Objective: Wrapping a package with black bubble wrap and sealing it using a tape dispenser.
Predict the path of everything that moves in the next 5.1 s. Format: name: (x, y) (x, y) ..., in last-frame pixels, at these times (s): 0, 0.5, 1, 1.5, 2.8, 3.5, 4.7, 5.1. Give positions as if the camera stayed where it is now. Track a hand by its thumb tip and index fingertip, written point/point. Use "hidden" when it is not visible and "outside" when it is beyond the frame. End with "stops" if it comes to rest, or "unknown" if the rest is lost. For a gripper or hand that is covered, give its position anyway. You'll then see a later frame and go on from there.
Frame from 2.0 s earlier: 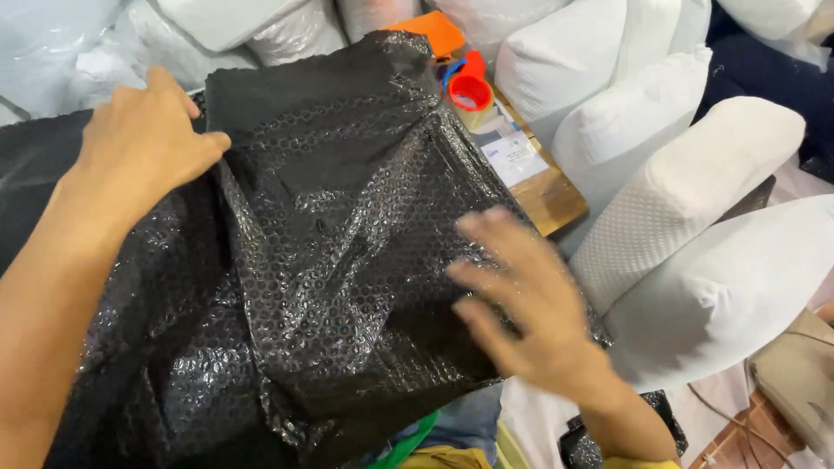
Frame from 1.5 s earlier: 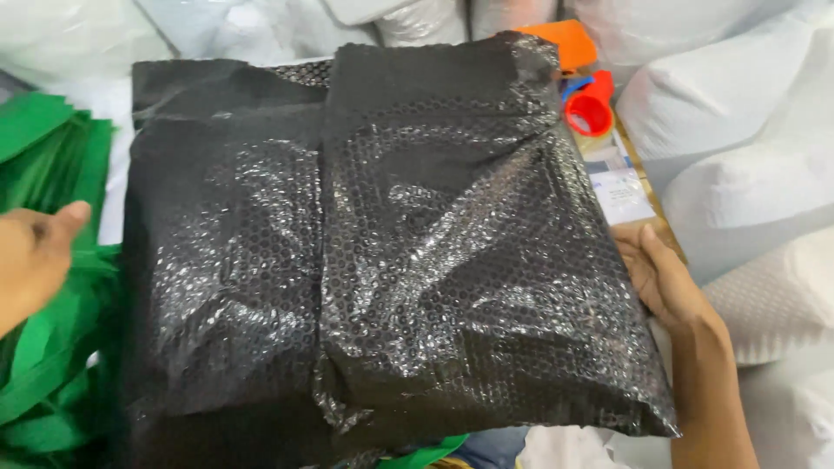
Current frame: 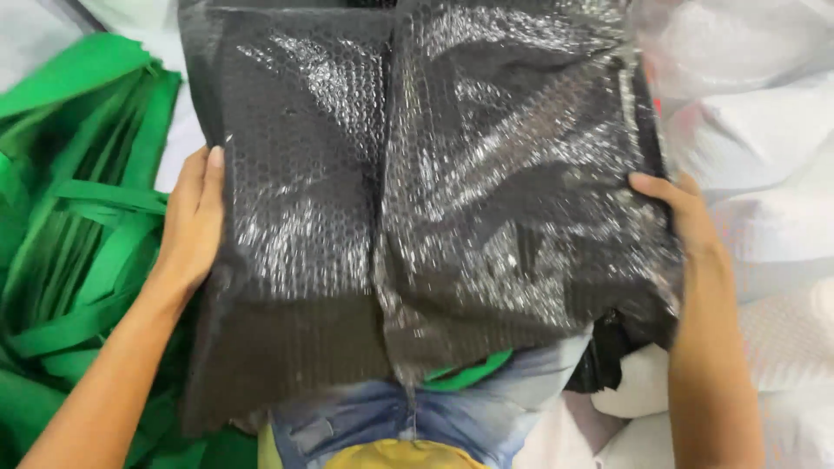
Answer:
black bubble-wrapped package: (424, 182) (413, 196) (418, 197) (414, 200) (423, 173) (398, 186) (413, 202) (425, 185)
left hand: (215, 156)/(234, 153) (227, 150)/(208, 118) (366, 207)/(373, 163) (363, 207)/(368, 174) outside (173, 74)/(162, 105) unknown
right hand: (633, 186)/(631, 166) (609, 187)/(660, 154) (368, 376)/(376, 301) (374, 346)/(376, 325) (374, 345)/(380, 326) (660, 184)/(647, 193) (603, 252)/(647, 212) (579, 260)/(626, 205)

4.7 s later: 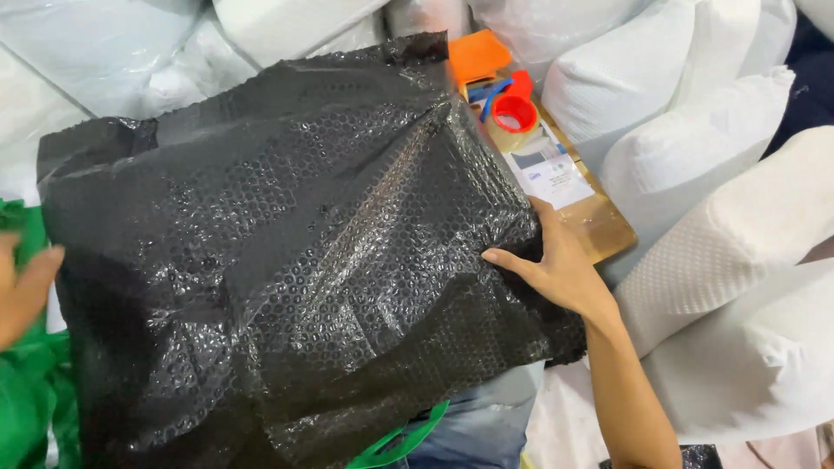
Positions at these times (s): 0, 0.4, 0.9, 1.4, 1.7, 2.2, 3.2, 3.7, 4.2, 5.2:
black bubble-wrapped package: (306, 261) (311, 243) (331, 224) (315, 230) (316, 252) (320, 263) (308, 254) (307, 252) (318, 243) (311, 269)
right hand: (488, 252)/(525, 197) (471, 266)/(493, 201) (468, 269)/(490, 205) (448, 283)/(457, 220) (368, 349)/(365, 263) (237, 446)/(198, 347) (229, 383)/(207, 348) (209, 438)/(212, 350) (207, 431)/(212, 348) (268, 307)/(235, 280)

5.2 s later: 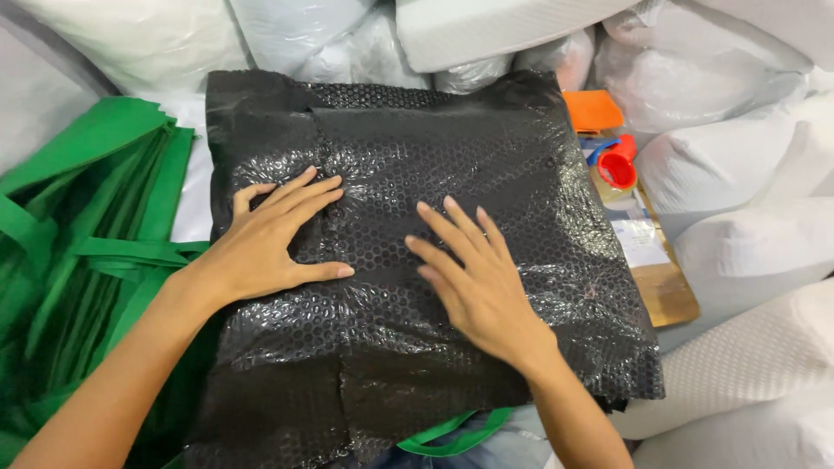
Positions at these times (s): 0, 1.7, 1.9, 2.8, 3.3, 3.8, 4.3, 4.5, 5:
left hand: (350, 273)/(344, 189) (326, 274)/(336, 197) (336, 270)/(340, 197) (339, 271)/(346, 198) stops
right hand: (421, 274)/(405, 241) (613, 168)/(642, 184) (616, 172)/(620, 184) (616, 168)/(611, 170) (607, 161)/(609, 170) (598, 162)/(603, 171) (602, 167)/(598, 165) (601, 165)/(598, 167) (608, 156)/(598, 158)

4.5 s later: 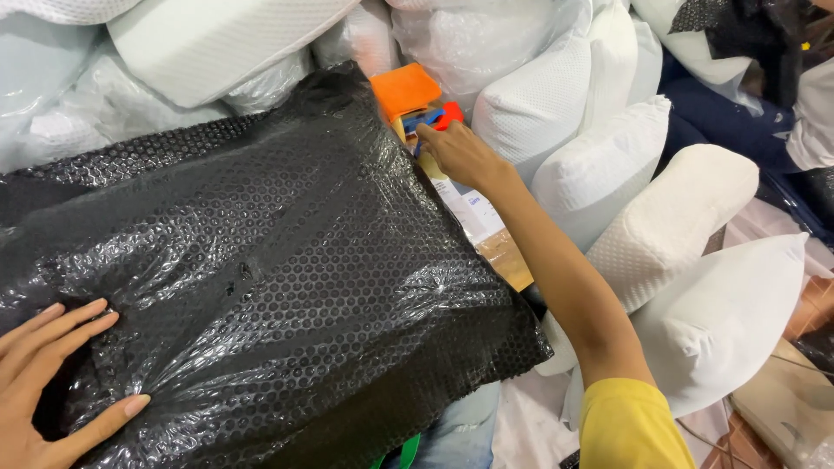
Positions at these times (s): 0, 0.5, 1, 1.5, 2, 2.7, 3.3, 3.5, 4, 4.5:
small piece of clear tape: hidden hidden (381, 152) (147, 309) (76, 339) (60, 348) (48, 332) (26, 321) (27, 326) (61, 341)
left hand: (144, 395)/(114, 311) (144, 396)/(116, 310) (149, 398)/(119, 316) (136, 418)/(106, 338) (120, 419)/(71, 314) (26, 371)/(46, 368) (16, 350)/(31, 354) outside/(17, 343) outside/(15, 353) (35, 361)/(56, 359)
right hand: (432, 144)/(430, 147) (431, 136)/(423, 141) (397, 144)/(403, 155) (171, 296)/(174, 291) (96, 327)/(110, 323) (83, 341)/(96, 336) (92, 326)/(108, 319) (106, 332)/(104, 323) (90, 339)/(65, 330) (74, 341)/(84, 323)

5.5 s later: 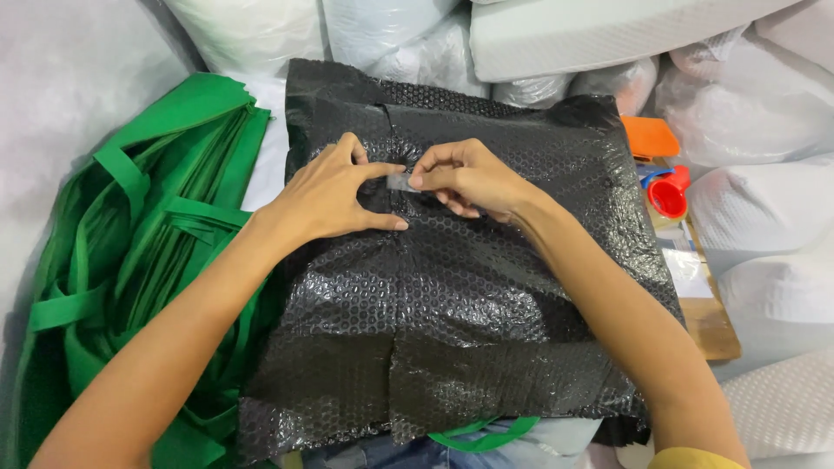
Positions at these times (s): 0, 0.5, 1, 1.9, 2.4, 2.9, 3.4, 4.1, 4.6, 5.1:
left hand: (401, 229)/(395, 175) (401, 230)/(394, 174) (402, 230)/(395, 174) (404, 231)/(391, 174) (404, 231)/(390, 176) (403, 231)/(389, 176) (401, 230)/(396, 176) (404, 229)/(398, 174) (328, 268)/(321, 225) (339, 346)/(320, 298)
right hand: (414, 182)/(415, 186) (406, 192)/(408, 197) (404, 192)/(407, 193) (387, 191)/(413, 195) (385, 189)/(411, 196) (388, 185)/(411, 195) (408, 193)/(422, 187) (407, 185)/(427, 183) (639, 215)/(658, 205) (610, 340)/(639, 289)

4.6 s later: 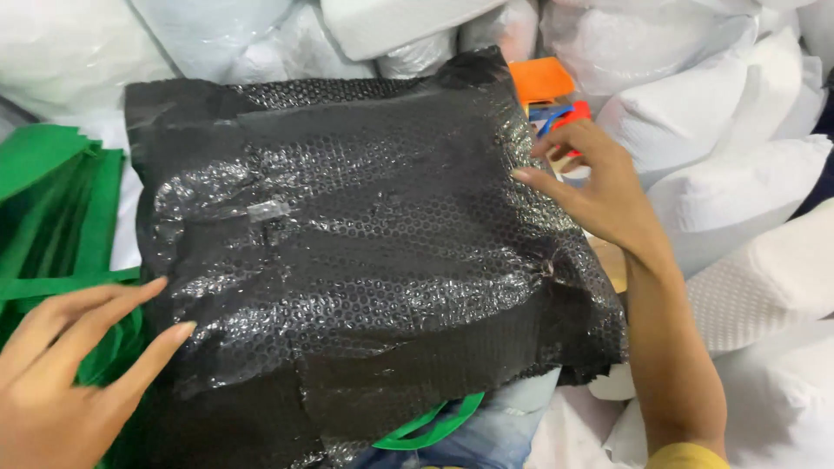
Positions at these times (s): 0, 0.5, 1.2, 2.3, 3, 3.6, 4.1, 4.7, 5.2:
black bubble-wrapped package: (358, 254) (371, 258) (360, 277) (366, 276) (361, 274) (377, 245) (378, 246) (370, 252) (372, 227)
left hand: (184, 325)/(160, 280) (229, 400)/(187, 359) outside/(263, 463) (319, 394)/(350, 389) (326, 403)/(348, 390) outside/(360, 448) outside outside (410, 455)/(401, 363)
right hand: (516, 179)/(533, 164) (529, 307)/(543, 250) outside/(481, 446) (396, 442)/(404, 414) outside (397, 377)/(423, 342) (403, 340)/(421, 311) (423, 357)/(438, 328) (425, 365)/(435, 337)

